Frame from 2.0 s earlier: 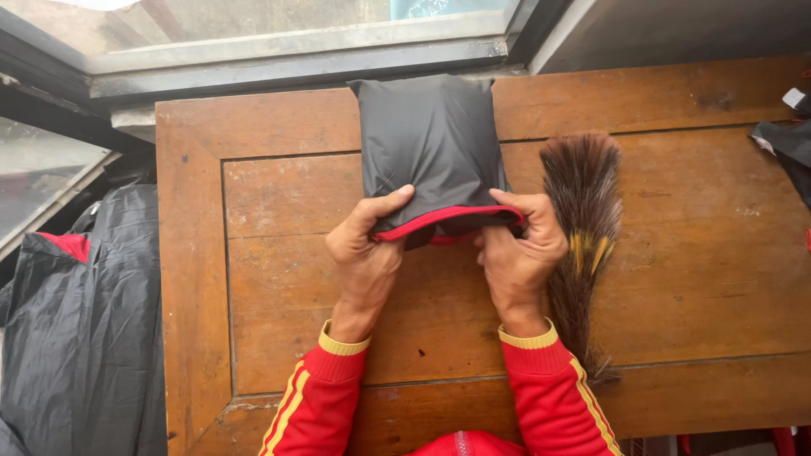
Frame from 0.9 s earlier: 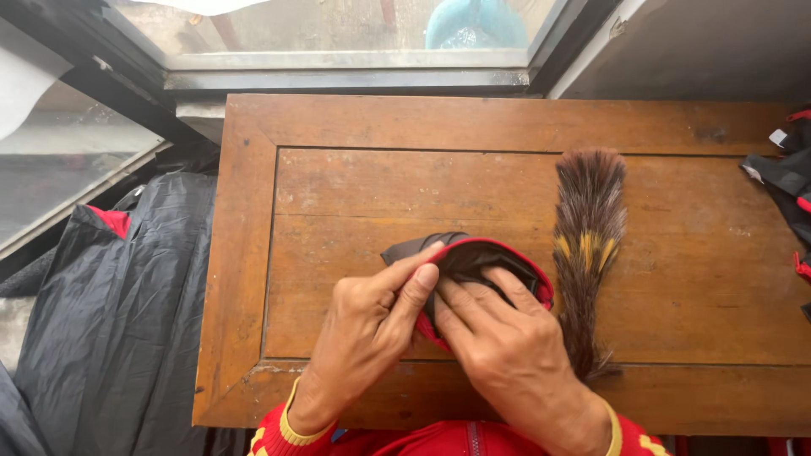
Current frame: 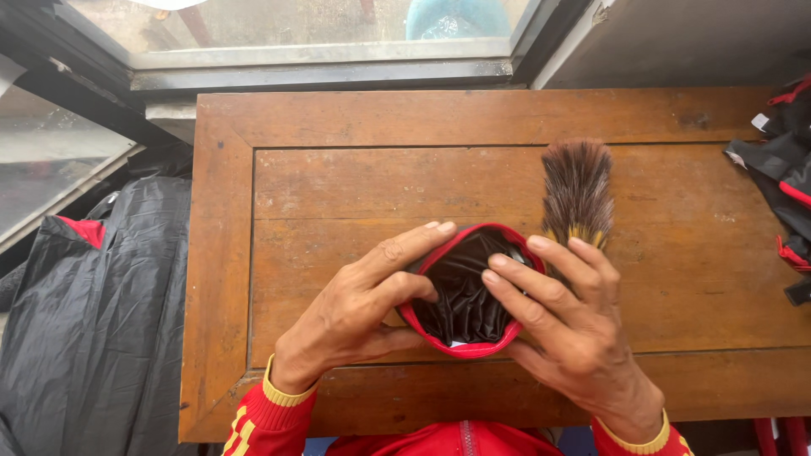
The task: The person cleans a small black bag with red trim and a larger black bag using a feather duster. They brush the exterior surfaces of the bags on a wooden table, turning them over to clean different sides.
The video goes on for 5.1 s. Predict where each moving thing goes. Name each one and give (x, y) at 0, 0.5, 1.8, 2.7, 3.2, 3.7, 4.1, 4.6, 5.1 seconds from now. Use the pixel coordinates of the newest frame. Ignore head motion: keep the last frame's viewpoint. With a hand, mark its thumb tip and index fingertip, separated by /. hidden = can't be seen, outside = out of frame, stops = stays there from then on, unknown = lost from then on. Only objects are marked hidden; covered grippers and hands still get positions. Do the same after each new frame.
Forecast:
stuffed black VISION pouch with red zipper: (466, 289) (461, 286) (441, 333) (437, 306) (455, 328) (479, 296) (517, 255) (492, 320) (437, 281)
left hand: (439, 329)/(427, 304) (437, 340)/(394, 303) (430, 270)/(422, 261) (419, 339)/(366, 353) (433, 306)/(371, 264) (454, 282)/(454, 261) (464, 305)/(475, 273) (468, 313)/(467, 287) (346, 240)/(348, 230)
right hand: (499, 322)/(490, 286) (506, 311)/(516, 264) (473, 282)/(468, 276) (481, 342)/(485, 321) (507, 302)/(535, 278) (539, 259)/(553, 253) (459, 324)/(436, 306) (469, 282)/(491, 303) (560, 200)/(572, 213)

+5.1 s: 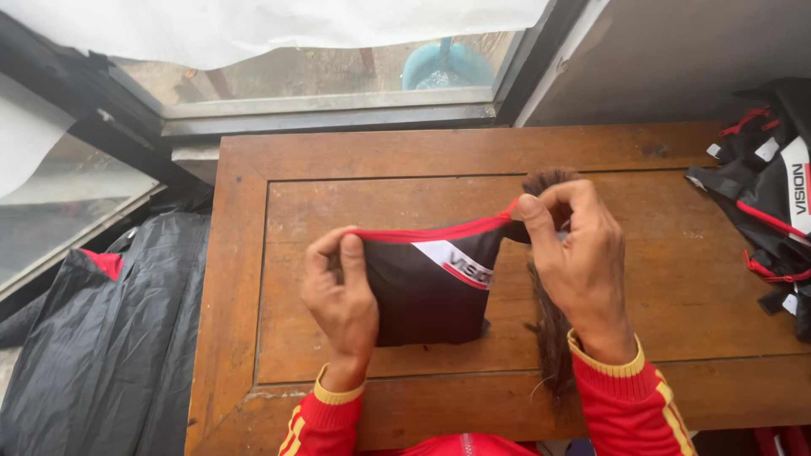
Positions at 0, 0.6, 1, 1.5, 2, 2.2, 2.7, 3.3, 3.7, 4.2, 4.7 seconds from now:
stuffed black VISION pouch with red zipper: (428, 281) (439, 257) (431, 252) (442, 243) (452, 215) (449, 214) (442, 208) (447, 208) (446, 213) (446, 213) (427, 204)
brown feather duster: (547, 272) (547, 272) (547, 272) (547, 272) (583, 258) (620, 230) (473, 201) (507, 191) (518, 191) (439, 298) (463, 258)
left hand: (349, 247)/(351, 240) (445, 240)/(414, 226) (443, 257)/(378, 203) (432, 244)/(399, 207) (422, 212)/(417, 186) (411, 204)/(408, 188) (360, 168)/(414, 170) (428, 199)/(425, 174) (423, 209)/(419, 180) (418, 195)/(418, 168) (398, 187)/(408, 172)
right hand: (528, 207)/(541, 220) (464, 219)/(473, 225) (435, 256)/(455, 258) (498, 226)/(505, 214) (583, 322)/(587, 307) (587, 296)/(622, 261) (496, 270)/(487, 224) (525, 257)/(530, 215) (536, 239)/(528, 207) (476, 334)/(461, 303) (496, 320)/(494, 299)

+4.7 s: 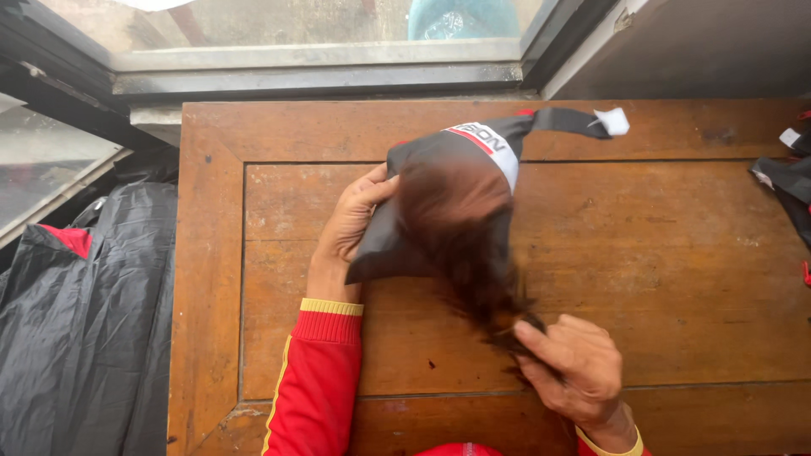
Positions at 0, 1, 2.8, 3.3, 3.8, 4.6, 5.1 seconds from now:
stuffed black VISION pouch with red zipper: (441, 205) (438, 205) (432, 209) (491, 235) (424, 302) (453, 264) (465, 252)
brown feather duster: (482, 272) (559, 161) (530, 239) (514, 293) (555, 309) (604, 267) (448, 314)
left hand: (405, 185)/(418, 163) (392, 191)/(389, 153) (430, 256)/(409, 210) (429, 273)/(404, 215) (386, 321)/(393, 286) (417, 265)/(428, 242) (377, 227)/(430, 229)
right hand: (519, 355)/(520, 334) (565, 246)/(594, 162) (627, 371)/(584, 340) (634, 362)/(583, 358) (555, 382)/(562, 355) (627, 385)/(624, 351) (526, 425)/(514, 377)

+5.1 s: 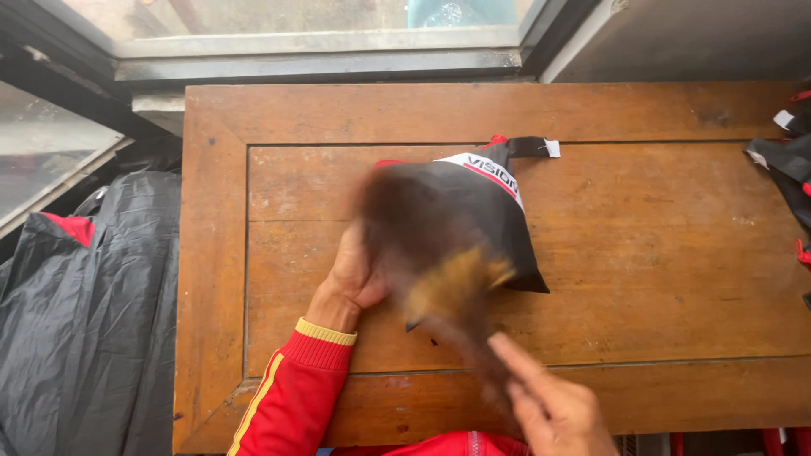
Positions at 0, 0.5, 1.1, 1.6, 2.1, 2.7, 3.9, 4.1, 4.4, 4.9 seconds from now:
stuffed black VISION pouch with red zipper: (466, 222) (464, 220) (463, 229) (478, 230) (453, 230) (444, 235) (447, 252) (451, 247) (456, 245) (485, 257)
brown feather duster: (450, 285) (451, 276) (519, 237) (604, 222) (587, 307) (571, 227) (461, 278) (424, 310) (425, 317) (646, 225)
left hand: (379, 198)/(431, 200) (358, 192)/(418, 202) (451, 247)/(430, 205) (434, 243)/(436, 218) (410, 250)/(424, 212) (372, 246)/(401, 267) (325, 202)/(402, 213) (321, 202)/(374, 223) (311, 215)/(371, 251) (469, 310)/(446, 234)
right hand: (528, 390)/(516, 344) (544, 378)/(532, 338) (562, 350)/(557, 311) (629, 332)/(632, 317) (603, 382)/(593, 356) (608, 324)/(613, 305) (501, 376)/(500, 341) (501, 387)/(495, 354) (506, 403)/(496, 369) (687, 348)/(709, 317)

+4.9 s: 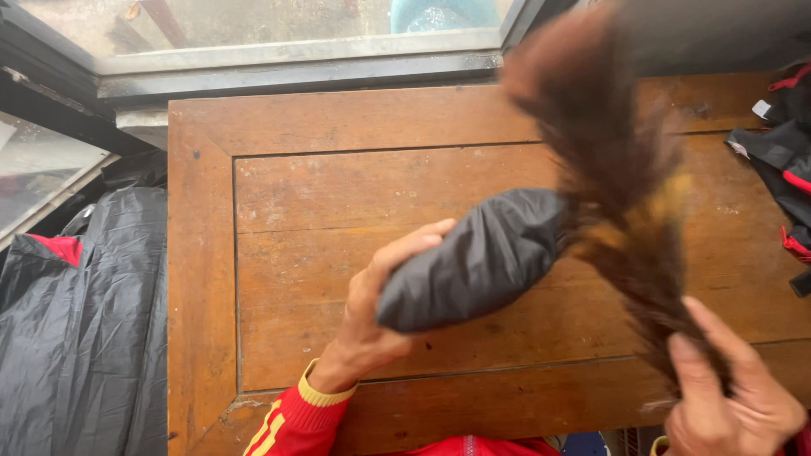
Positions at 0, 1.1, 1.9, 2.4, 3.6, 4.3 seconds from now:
stuffed black VISION pouch with red zipper: (471, 260) (421, 270) (420, 248) (412, 262) (512, 331) (585, 387)
brown feather duster: (627, 222) (524, 305) (427, 343) (478, 251) (485, 223) (485, 223)
left hand: (459, 313)/(432, 238) (396, 276)/(392, 234) (369, 247)/(379, 214) (406, 256)/(382, 217) (517, 395)/(465, 297) (546, 383)/(523, 333)
right hand: (675, 341)/(694, 310) (560, 340)/(548, 309) (524, 412)/(509, 384) (548, 335)/(545, 302) (545, 415)/(546, 322) outside/(670, 370)

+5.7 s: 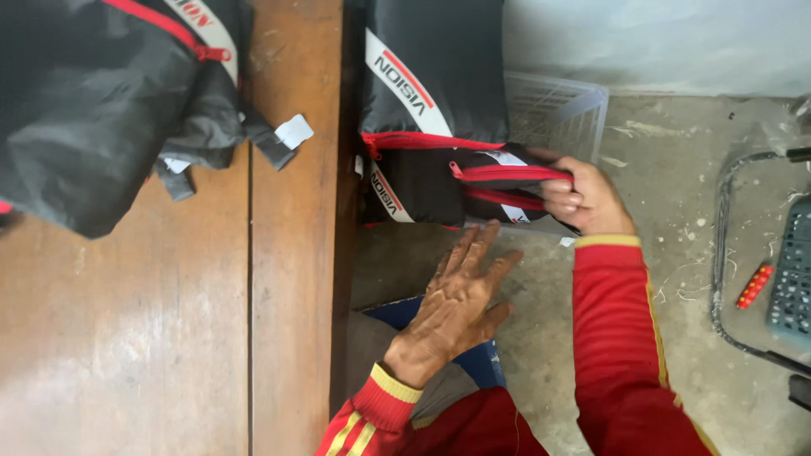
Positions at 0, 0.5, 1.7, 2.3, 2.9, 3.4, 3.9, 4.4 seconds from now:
brown feather duster: outside outside outside outside outside outside outside (20, 420)
flat black pouch with red zipper: (89, 114) (89, 114) (89, 114) outside outside outside outside outside
left hand: (507, 316)/(520, 261) (474, 289)/(487, 243) unknown
right hand: (552, 173)/(537, 162) (531, 162)/(538, 171) (99, 340)/(47, 307) outside outside outside outside outside

